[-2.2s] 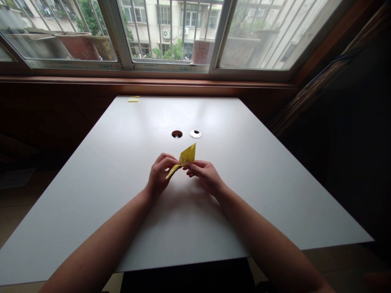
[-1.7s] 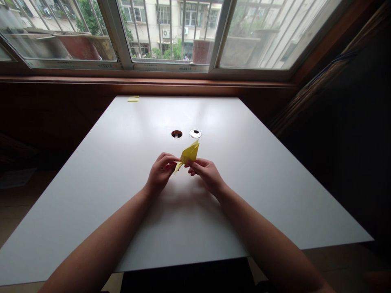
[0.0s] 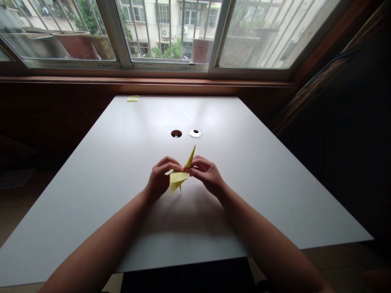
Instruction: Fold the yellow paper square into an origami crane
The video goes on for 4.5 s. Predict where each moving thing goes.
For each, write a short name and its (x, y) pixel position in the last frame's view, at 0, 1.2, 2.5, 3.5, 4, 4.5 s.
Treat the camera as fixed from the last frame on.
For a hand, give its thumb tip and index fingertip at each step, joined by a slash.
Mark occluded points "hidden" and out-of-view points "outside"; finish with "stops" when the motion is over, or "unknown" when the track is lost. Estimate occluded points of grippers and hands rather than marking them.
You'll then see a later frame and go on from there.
yellow origami crane: (180, 176) (176, 161) (178, 159) (181, 152) (183, 153) (187, 154)
left hand: (185, 177)/(185, 172) (183, 168)/(181, 161) (184, 168)/(182, 162) (181, 167)/(181, 163) (179, 163)/(177, 160) (184, 170)/(184, 167)

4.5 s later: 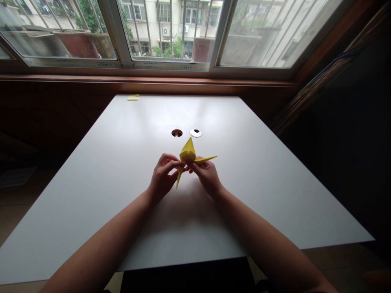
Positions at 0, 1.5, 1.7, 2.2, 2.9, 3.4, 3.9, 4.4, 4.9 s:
left hand: (185, 170)/(185, 166) (182, 165)/(180, 165) (182, 164)/(179, 164) (182, 164)/(177, 165) (181, 161)/(180, 161) (181, 160)/(178, 160) (184, 164)/(178, 160) (181, 163)/(181, 161) (181, 163)/(182, 162)

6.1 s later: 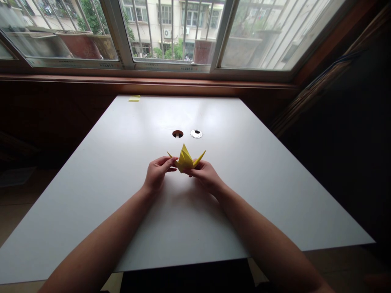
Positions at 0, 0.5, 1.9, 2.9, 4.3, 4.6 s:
left hand: (177, 159)/(178, 160) (179, 160)/(181, 159) (181, 163)/(182, 164) (185, 165)/(185, 165) (180, 160)/(177, 163) (179, 160)/(178, 162)
right hand: (185, 171)/(186, 169) (185, 170)/(186, 168) (190, 162)/(202, 145) (192, 161)/(190, 159) (189, 166)/(184, 162) (190, 167)/(183, 163)

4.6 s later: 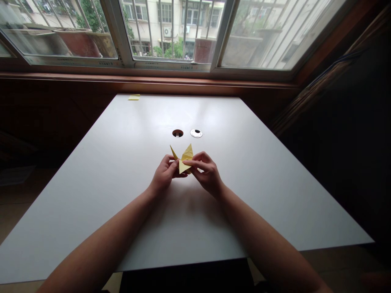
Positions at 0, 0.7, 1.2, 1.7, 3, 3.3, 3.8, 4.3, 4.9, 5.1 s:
left hand: (180, 160)/(178, 161) (180, 160)/(178, 162) (181, 161)/(177, 161) (180, 162)/(175, 159) (178, 160)/(181, 161) (183, 164)/(183, 162) (185, 166)/(184, 163) (183, 164)/(181, 159) (184, 167)/(184, 165) (183, 168)/(184, 165)
right hand: (190, 166)/(183, 163) (191, 168)/(183, 168) (194, 166)/(186, 162) (191, 163)/(189, 157) (190, 163)/(193, 154) (189, 164)/(192, 154) (189, 163)/(189, 163) stops

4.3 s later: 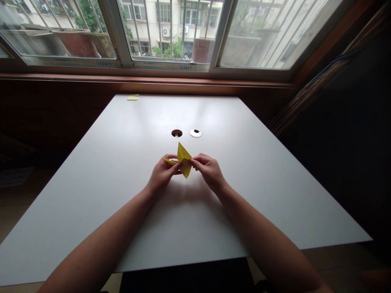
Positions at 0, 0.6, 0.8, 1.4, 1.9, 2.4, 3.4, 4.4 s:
left hand: (182, 164)/(180, 159) (183, 167)/(183, 165) (182, 168)/(183, 165) (183, 170)/(185, 168) (183, 171)/(186, 169) (183, 169)/(181, 158) stops
right hand: (191, 160)/(189, 163) (193, 160)/(193, 163) (192, 162)/(191, 164) (189, 169)/(187, 167) (189, 164)/(189, 169) (193, 160)/(195, 166) (189, 166)/(187, 157) (188, 166)/(187, 159)

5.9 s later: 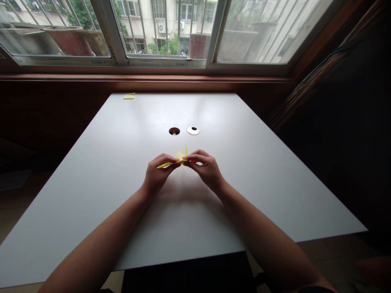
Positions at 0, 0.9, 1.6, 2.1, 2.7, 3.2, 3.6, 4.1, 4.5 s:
left hand: (180, 164)/(179, 163) (179, 166)/(180, 163) (180, 164)/(180, 162) (172, 157)/(169, 151) (176, 162)/(175, 156) (178, 163)/(176, 157) (177, 161)/(178, 157) (172, 157)/(175, 153) (166, 153)/(169, 151)
right hand: (185, 163)/(183, 159) (184, 165)/(183, 161) (185, 161)/(185, 162) (190, 158)/(188, 149) (190, 158)/(190, 146) (187, 161)/(189, 157) (186, 162)/(184, 156) (188, 159)/(186, 158) (187, 160)/(187, 159)

